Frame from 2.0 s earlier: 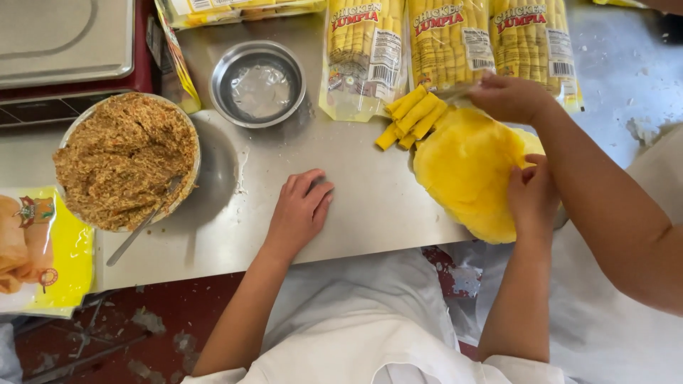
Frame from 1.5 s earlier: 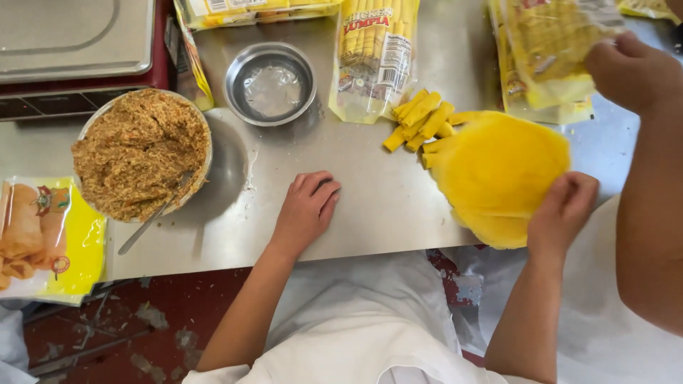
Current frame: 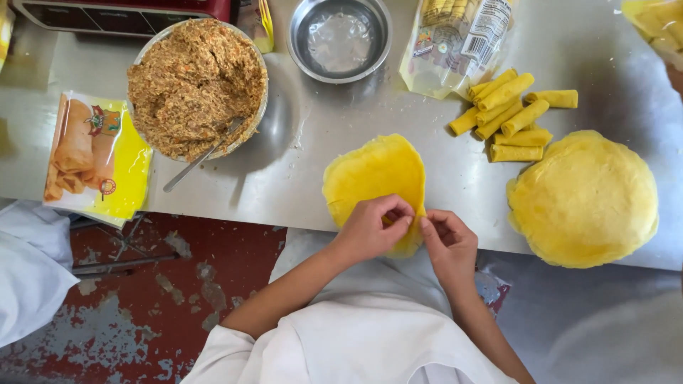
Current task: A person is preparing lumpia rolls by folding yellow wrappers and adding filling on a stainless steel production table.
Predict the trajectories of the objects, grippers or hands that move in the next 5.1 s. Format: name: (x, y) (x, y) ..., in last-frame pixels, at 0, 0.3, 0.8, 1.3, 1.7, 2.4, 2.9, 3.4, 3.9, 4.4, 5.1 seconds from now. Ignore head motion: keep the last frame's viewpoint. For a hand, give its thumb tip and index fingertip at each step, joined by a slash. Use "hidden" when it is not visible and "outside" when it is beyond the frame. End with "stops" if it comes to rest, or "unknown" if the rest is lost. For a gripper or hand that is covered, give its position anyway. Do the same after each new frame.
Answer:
metal spoon: (201, 158) (201, 158) (201, 158) (201, 158) (201, 158) (201, 158) (201, 158) (201, 142) (189, 105) (184, 122) (211, 141)
yellow lumpia wrapper: (376, 190) (372, 189) (381, 190) (375, 197) (384, 211) (331, 189) (393, 209) (384, 184) (381, 186) (381, 186) (385, 171)
yellow lumpia wrapper: hidden hidden hidden hidden (412, 217) (569, 220) (579, 200) stops
left hand: (409, 220)/(411, 216) (405, 218)/(405, 214) (381, 206)/(381, 202) (388, 211)/(391, 206) (410, 220)/(399, 196) (299, 162)/(292, 181) (347, 188)/(367, 185) (197, 176)/(199, 160) (166, 134)/(179, 131) (161, 151)/(173, 137) (189, 165)/(202, 157)
right hand: (422, 220)/(421, 213) (411, 224)/(410, 219) (441, 207)/(434, 199) (419, 230)/(428, 198) (413, 218)/(410, 203) (641, 213)/(627, 242) (424, 202)/(416, 193) (395, 232)/(386, 224) (394, 234)/(388, 225) (394, 232)/(387, 222) (412, 204)/(391, 204)

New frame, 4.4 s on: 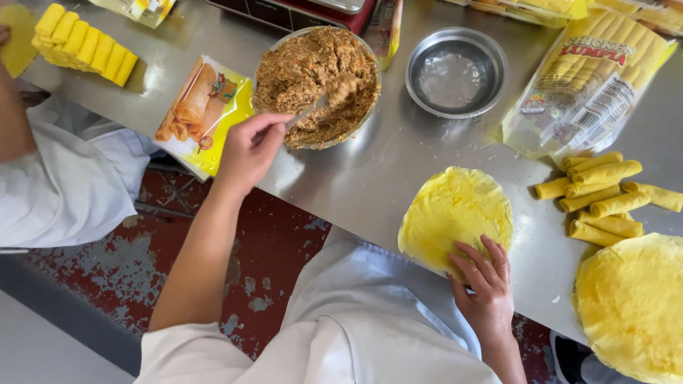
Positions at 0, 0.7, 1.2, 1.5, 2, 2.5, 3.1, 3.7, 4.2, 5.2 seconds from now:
metal spoon: (307, 110) (321, 133) (305, 144) stops
yellow lumpia wrapper: (456, 221) (465, 209) (474, 208) (476, 202) (487, 211) (473, 227) (473, 229) (474, 221) (476, 218) (479, 205)
left hand: (283, 128)/(296, 120) (301, 147)/(313, 144) (440, 218)/(447, 214) (417, 213)/(434, 202) (452, 227)/(468, 220) (491, 147)/(490, 114) (464, 224)/(496, 200) (450, 240)/(455, 237) (459, 228)/(465, 226) (465, 207)/(478, 197)
right hand: (454, 269)/(453, 257) (482, 248)/(461, 242) (474, 245)/(476, 236) (482, 236)/(470, 222) (499, 253)/(504, 246) (462, 263)/(469, 238) (455, 266)/(466, 248) (492, 250)/(490, 240) (490, 243)/(484, 231) (496, 221)/(497, 198)

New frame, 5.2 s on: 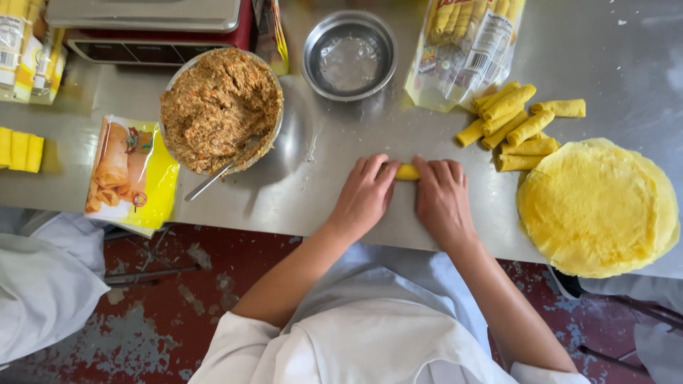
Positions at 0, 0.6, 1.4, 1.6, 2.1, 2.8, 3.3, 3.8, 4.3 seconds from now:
yellow lumpia wrapper: (406, 172) (422, 181) (531, 127) stops
yellow lumpia wrapper: (597, 208) (597, 208) (583, 205) (575, 206) (412, 197) (409, 193) (410, 192) (418, 203) (432, 218)
left hand: (391, 179)/(397, 166) (408, 205)/(429, 201) (410, 196)/(414, 194) (409, 198)/(414, 195) (349, 168)/(357, 155) (426, 229)/(431, 223) (412, 214)/(418, 211) (430, 222)/(419, 205) (396, 208)/(407, 192)
right hand: (425, 182)/(418, 161) (443, 177)/(435, 166) (636, 189)/(650, 194) (630, 207)/(639, 203) (466, 232)/(463, 217) (448, 239)/(452, 226) (447, 237)/(446, 221) (442, 228)/(440, 215) (479, 223)/(469, 203)

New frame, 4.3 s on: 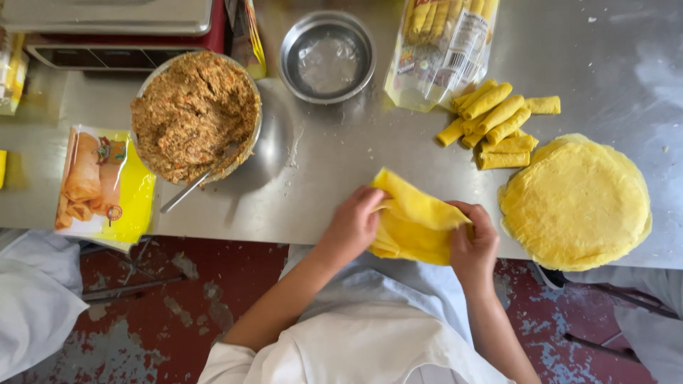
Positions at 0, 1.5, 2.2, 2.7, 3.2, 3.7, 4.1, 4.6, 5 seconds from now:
metal spoon: (197, 179) (197, 179) (190, 143) (185, 157) (344, 213) (265, 197) (198, 184) stops
yellow lumpia wrapper: (416, 219) (383, 195) (381, 198) (381, 198) (381, 198) (382, 190) (387, 182) (397, 178) (388, 179)
left hand: (379, 210)/(390, 194) (312, 205)/(322, 198) (190, 177)/(192, 176) (163, 179)/(176, 168) (315, 219)/(322, 221) (246, 179)/(246, 165) (371, 214)/(372, 205) (371, 200)/(385, 187) (372, 205)/(386, 194)
right hand: (462, 223)/(451, 203) (394, 250)/(386, 233) (340, 230)/(341, 189) (339, 231)/(342, 188) (418, 223)/(419, 215) (413, 221)/(401, 221) (392, 218)/(387, 211) (396, 213)/(390, 195) (392, 209)/(388, 196)

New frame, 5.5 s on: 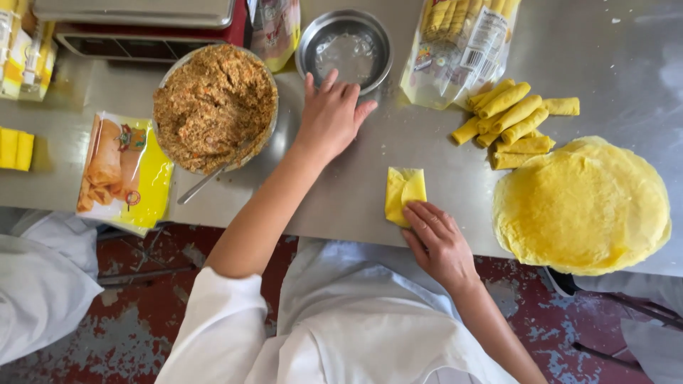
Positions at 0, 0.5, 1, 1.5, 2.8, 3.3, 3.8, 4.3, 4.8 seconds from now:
yellow lumpia wrapper: (406, 195) (405, 204) (406, 191) (406, 185) (444, 206) (538, 132) stops
yellow lumpia wrapper: (582, 206) (582, 206) (582, 206) (582, 206) (582, 206) (582, 206) (557, 210) (409, 188) (399, 181)
left hand: (374, 104)/(355, 94) (405, 204)/(425, 176) (399, 211)/(405, 206) (389, 200)/(403, 192) (401, 213)/(414, 206) (400, 205)/(406, 200) (398, 202)/(404, 201) (336, 167)/(343, 152) (442, 220)/(438, 211)
right hand: (405, 232)/(406, 210) (398, 236)/(405, 211) (425, 209)/(416, 206) (422, 200)/(418, 191) (460, 196)/(454, 186) (593, 132)/(603, 127) (622, 215)/(621, 222) (474, 181)/(461, 172) (446, 220)/(452, 210)

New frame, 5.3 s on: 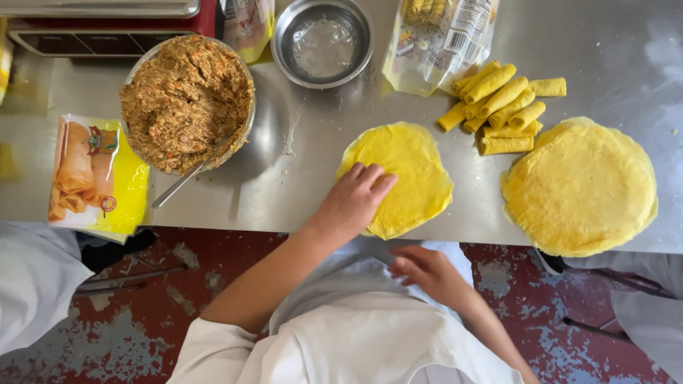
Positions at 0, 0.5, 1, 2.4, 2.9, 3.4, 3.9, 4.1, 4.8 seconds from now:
yellow lumpia wrapper: (396, 179) (389, 193) (390, 190) (364, 210) (364, 214) (364, 211) (376, 202) (379, 196) (381, 195)
left hand: (375, 192)/(393, 181) (408, 240)/(409, 232) (410, 235)/(407, 230) (398, 214)/(399, 203) (401, 218)/(401, 207) (396, 216)/(400, 195) (398, 205)/(402, 195) (402, 202)/(404, 191) (395, 203)/(404, 191)
right hand: (399, 257)/(394, 257) (418, 247)/(424, 232) (409, 243)/(416, 229) unknown

